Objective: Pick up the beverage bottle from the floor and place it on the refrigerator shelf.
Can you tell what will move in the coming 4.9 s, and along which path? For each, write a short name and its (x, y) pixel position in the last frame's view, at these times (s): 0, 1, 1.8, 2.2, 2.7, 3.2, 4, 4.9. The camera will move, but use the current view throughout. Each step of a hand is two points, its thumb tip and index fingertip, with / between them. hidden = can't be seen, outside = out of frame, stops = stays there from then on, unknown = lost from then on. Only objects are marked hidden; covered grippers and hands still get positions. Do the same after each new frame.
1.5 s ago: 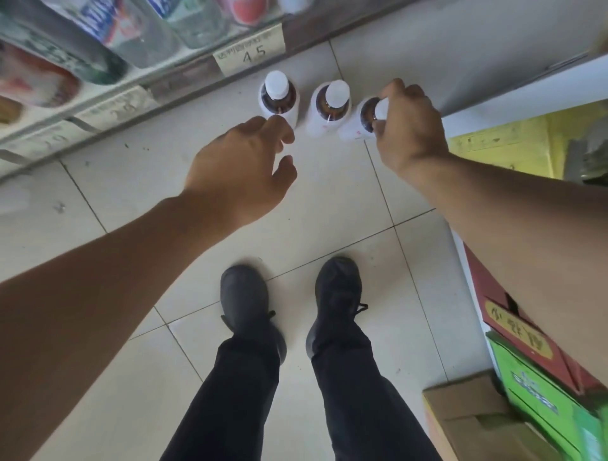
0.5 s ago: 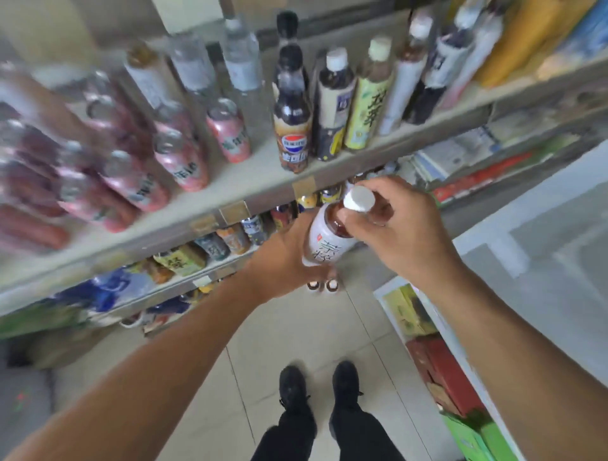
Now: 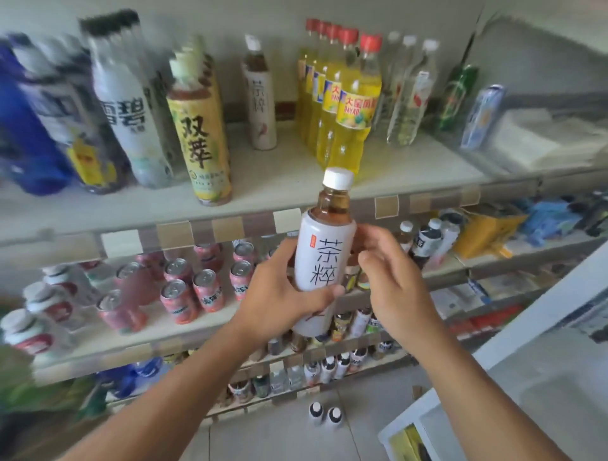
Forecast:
white-label tea bottle: (323, 255) (280, 127) (266, 117) (266, 109) (264, 109) (264, 107) (255, 84) (255, 84)
left hand: (341, 290)/(317, 252) (266, 145)/(266, 140) (260, 186)/(257, 182) (271, 171)/(266, 165) (272, 166)/(266, 164) (272, 167)/(265, 164) (297, 246)/(297, 239) (314, 402)/(314, 394)
right hand: (359, 250)/(347, 229) (260, 181)/(286, 158) (254, 157)/(276, 138) (256, 147)/(275, 130) (254, 147)/(272, 129) (259, 146)/(277, 137) (330, 230)/(330, 221) (342, 417)/(343, 408)

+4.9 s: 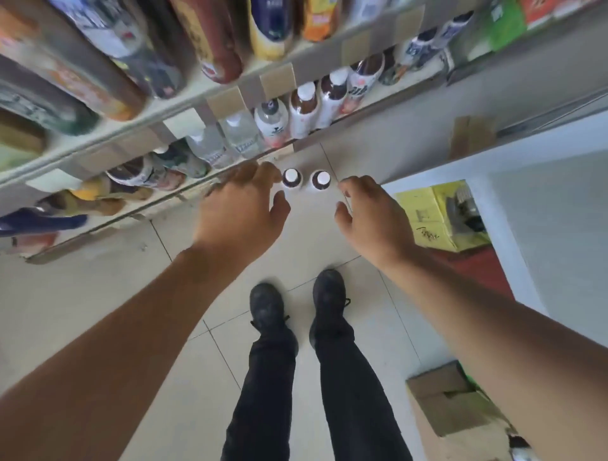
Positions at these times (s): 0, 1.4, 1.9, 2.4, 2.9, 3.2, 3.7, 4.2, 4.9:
white-label tea bottle: (321, 181) (330, 160) hidden hidden hidden hidden hidden hidden hidden
left hand: (279, 189)/(276, 172) (304, 205)/(291, 123) unknown
right hand: (342, 201)/(343, 184) (352, 145)/(369, 109) unknown

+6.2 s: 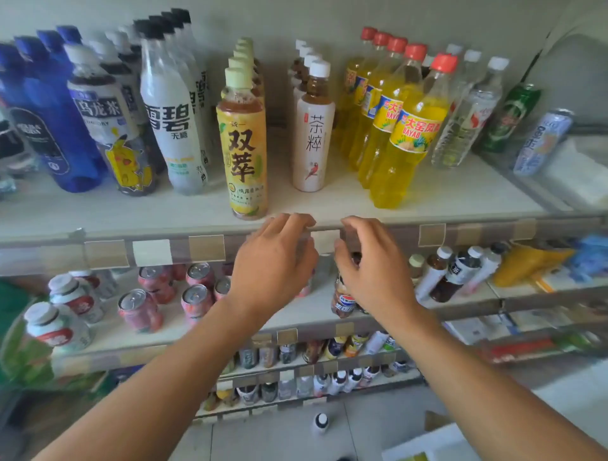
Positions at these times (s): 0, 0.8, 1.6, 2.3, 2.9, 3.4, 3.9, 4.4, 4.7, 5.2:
white-label tea bottle: (320, 423) (320, 423) (317, 425) (325, 430) (337, 344) (322, 249) (328, 200) (338, 151) (337, 130) (315, 151)
left hand: (308, 240)/(310, 224) (307, 412)/(308, 403) (296, 445)/(297, 437) (308, 440)/(306, 424) (339, 379)/(333, 323) (345, 280)/(318, 230) (355, 224)/(323, 177) (328, 161)/(315, 148) (302, 192)/(295, 183) (299, 193)/(295, 181)
right hand: (339, 240)/(343, 220) (342, 430)/(345, 417) (319, 427)/(320, 415) (335, 428)/(339, 416) (345, 324)/(347, 316) (371, 253)/(362, 230) (299, 264)/(329, 225) (317, 194)/(345, 174) (316, 173)/(345, 159) (295, 186)/(327, 168)

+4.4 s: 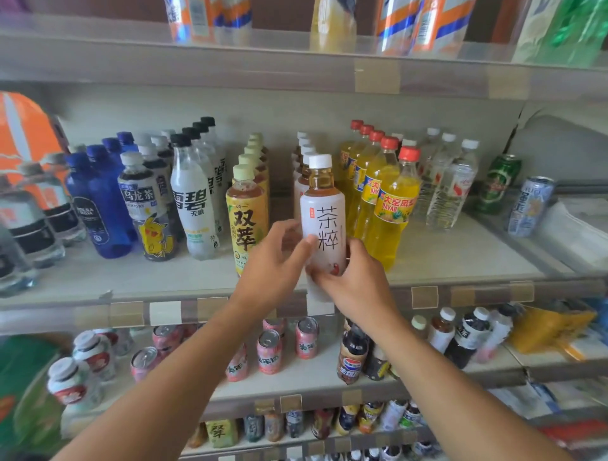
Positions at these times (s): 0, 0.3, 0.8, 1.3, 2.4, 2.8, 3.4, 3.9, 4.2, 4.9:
white-label tea bottle: (323, 226) (325, 207) (309, 222) stops
left hand: (312, 236)/(303, 224) (295, 260)/(290, 251) (293, 260)/(291, 249) (296, 267)/(290, 253) (312, 262)/(298, 245) (317, 259)/(307, 248) (383, 262)/(366, 246) (390, 265)/(364, 243) (389, 263)/(363, 244) (388, 257)/(361, 237)
right hand: (304, 264)/(330, 244) (306, 243)/(333, 230) (291, 253)/(320, 237) (294, 250)/(320, 234) (313, 206)/(323, 184) (336, 229)/(340, 219) (413, 208)/(423, 184) (398, 205)/(415, 168) stops

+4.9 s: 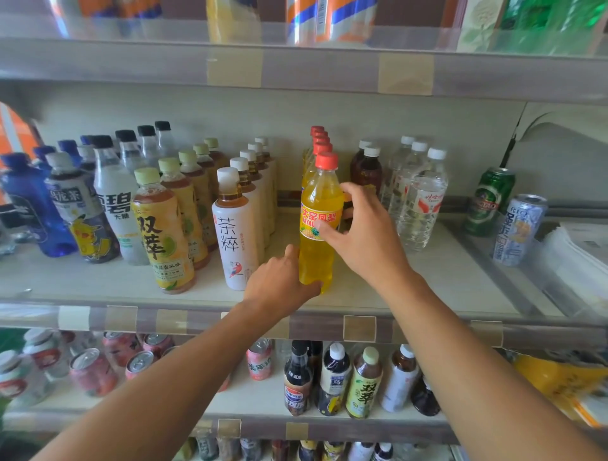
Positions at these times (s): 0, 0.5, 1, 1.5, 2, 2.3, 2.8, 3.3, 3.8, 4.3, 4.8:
dark plum drink bottle: (369, 173) (369, 173) (369, 173) (369, 173) (367, 191) (365, 192) (365, 192) (372, 196) stops
left hand: (320, 278)/(295, 253) (319, 277)/(295, 254) (316, 277)/(299, 264) (358, 299)/(351, 292) (374, 289)/(363, 290) (375, 289)/(362, 288) (376, 289)/(363, 285) (384, 268)/(382, 257) (386, 265)/(380, 256) (386, 266)/(381, 258) (383, 266)/(377, 260)
right hand: (316, 221)/(338, 182) (315, 220)/(338, 181) (340, 233)/(349, 210) (371, 241)/(383, 230) (355, 226)/(377, 218) (356, 223)/(373, 215) (354, 223)/(370, 217) (406, 201)/(451, 190) (399, 233)/(423, 227) stops

